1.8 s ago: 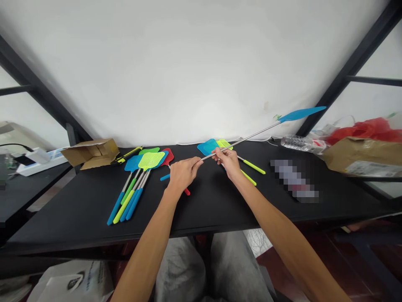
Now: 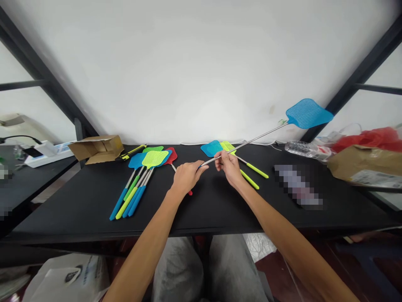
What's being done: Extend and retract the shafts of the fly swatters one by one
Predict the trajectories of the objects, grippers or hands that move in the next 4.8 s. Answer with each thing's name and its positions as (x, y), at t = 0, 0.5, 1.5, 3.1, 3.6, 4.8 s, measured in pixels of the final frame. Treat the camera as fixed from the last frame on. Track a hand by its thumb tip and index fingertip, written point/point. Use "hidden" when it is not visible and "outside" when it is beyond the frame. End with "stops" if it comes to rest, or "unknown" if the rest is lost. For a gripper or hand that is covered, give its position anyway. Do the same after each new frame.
blue fly swatter: (258, 138) (261, 136) (239, 143) (228, 145) (222, 160) (222, 159)
red fly swatter: (174, 168) (174, 168) (174, 168) (174, 168) (178, 170) (215, 160)
left hand: (207, 167)/(204, 166) (207, 167)/(205, 166) (207, 165)/(204, 166) (201, 163)/(202, 163) (180, 169)/(177, 164) (212, 167)/(212, 169)
right hand: (224, 150)/(216, 157) (219, 154)/(208, 160) (223, 151)/(212, 156) (222, 151)/(222, 161) (222, 163)/(227, 167) (219, 152)/(215, 155)

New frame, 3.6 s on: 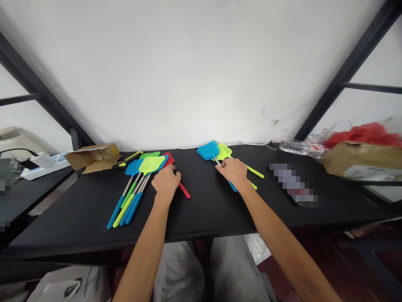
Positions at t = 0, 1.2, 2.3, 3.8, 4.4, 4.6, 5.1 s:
red fly swatter: (175, 174) (210, 163) (208, 161) (218, 158) (226, 156) (234, 150) (241, 148)
left hand: (177, 173)/(174, 169) (207, 170)/(208, 172) (204, 168)/(202, 172) (200, 168)/(198, 171) (196, 169)/(193, 169) stops
right hand: (218, 166)/(223, 169) (213, 155)/(210, 159) (213, 155)/(209, 158) (240, 142)/(232, 151) (247, 142)/(239, 148) (223, 151)/(218, 155) (233, 145)/(226, 152)

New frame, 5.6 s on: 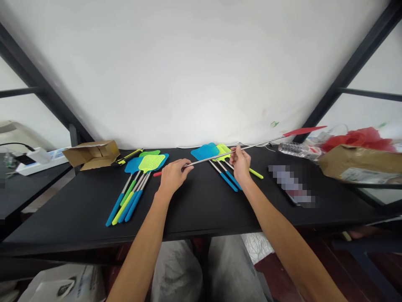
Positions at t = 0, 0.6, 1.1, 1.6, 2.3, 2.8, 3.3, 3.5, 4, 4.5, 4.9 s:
red fly swatter: (245, 148) (244, 148) (251, 147) (253, 147) (251, 140) (248, 146) (242, 152) (232, 154) (223, 156) (222, 155) (232, 155)
left hand: (192, 167)/(191, 164) (194, 166)/(194, 169) (192, 168)/(192, 168) (194, 169)/(194, 169) (204, 169)/(205, 170) (202, 170)/(202, 173) (201, 172)/(200, 174) (201, 171)/(199, 174) (204, 170)/(203, 172) (202, 168)/(201, 172) (203, 172)/(202, 171)
right hand: (239, 145)/(231, 150) (234, 145)/(228, 152) (247, 143)/(238, 150) (246, 143)/(238, 152) (214, 157)/(204, 163) (243, 143)/(230, 146) (261, 142)/(245, 150) (243, 145)/(232, 154) (212, 158)/(201, 163) (232, 146)/(225, 145) (253, 142)/(242, 144)

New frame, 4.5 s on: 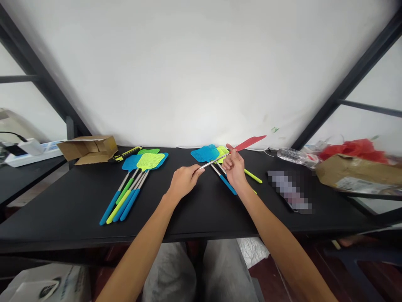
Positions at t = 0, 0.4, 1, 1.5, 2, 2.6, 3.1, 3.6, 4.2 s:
red fly swatter: (223, 157) (233, 158) (224, 157) (213, 160) (210, 167) (208, 171) (212, 169) (211, 165) (213, 171)
yellow-green fly swatter: (136, 180) (136, 180) (136, 180) (136, 180) (136, 180) (136, 180) (146, 178) (169, 167) (199, 167)
left hand: (203, 170)/(201, 174) (204, 174)/(202, 173) (206, 176)/(201, 180) (208, 177)/(203, 185) (209, 180)/(203, 187) (183, 163)/(182, 167) (156, 172)/(157, 163) (179, 162)/(182, 153) (200, 170)/(203, 162)
right hand: (234, 149)/(227, 147) (255, 146)/(243, 148) (231, 151)/(224, 156) (204, 166)/(202, 170) (208, 170)/(210, 163) (207, 173)/(207, 169) (213, 173)/(207, 168) (208, 169)/(204, 164) (206, 170)/(205, 163)

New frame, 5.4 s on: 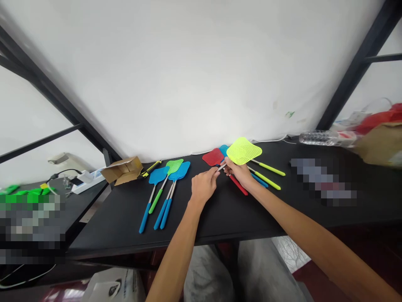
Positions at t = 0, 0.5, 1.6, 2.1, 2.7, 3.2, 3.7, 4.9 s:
yellow-green fly swatter: (223, 166) (228, 162) (229, 162) (235, 159) (241, 154) (248, 151) (250, 149) (268, 146)
left hand: (219, 173)/(218, 170) (215, 172)/(214, 174) (219, 173)/(217, 172) (216, 173)/(214, 172) (218, 173)/(218, 171) (215, 173)/(215, 171) (209, 172)/(209, 170) (207, 171)/(205, 169)
right hand: (227, 159)/(223, 165) (234, 152)/(232, 157) (226, 158)/(224, 166) (241, 148)/(237, 156) (225, 160)/(220, 168) (247, 145)/(242, 154) (237, 152)/(233, 155) (262, 141)/(253, 149)

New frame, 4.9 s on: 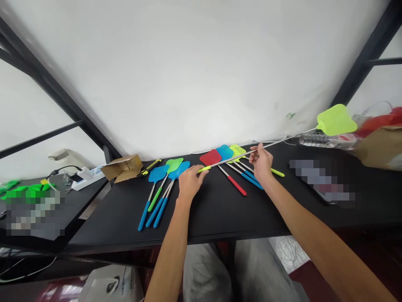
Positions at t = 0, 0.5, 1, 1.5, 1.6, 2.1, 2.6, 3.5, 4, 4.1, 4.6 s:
yellow-green fly swatter: (267, 146) (269, 144) (266, 141) (266, 133) (268, 132) (261, 139) (256, 146) (252, 151) (241, 155) (241, 155) (241, 159)
left hand: (207, 171)/(204, 169) (211, 174)/(209, 174) (214, 174)/(211, 178) (218, 174)/(216, 178) stops
right hand: (262, 141)/(252, 149) (257, 143)/(250, 152) (244, 150)/(238, 157) (227, 160)/(221, 167) (227, 161)/(220, 168) (240, 150)/(230, 153) (239, 152)/(230, 161) (251, 148)/(241, 157) (232, 158)/(224, 165) (231, 158)/(223, 164) (259, 144)/(246, 146)

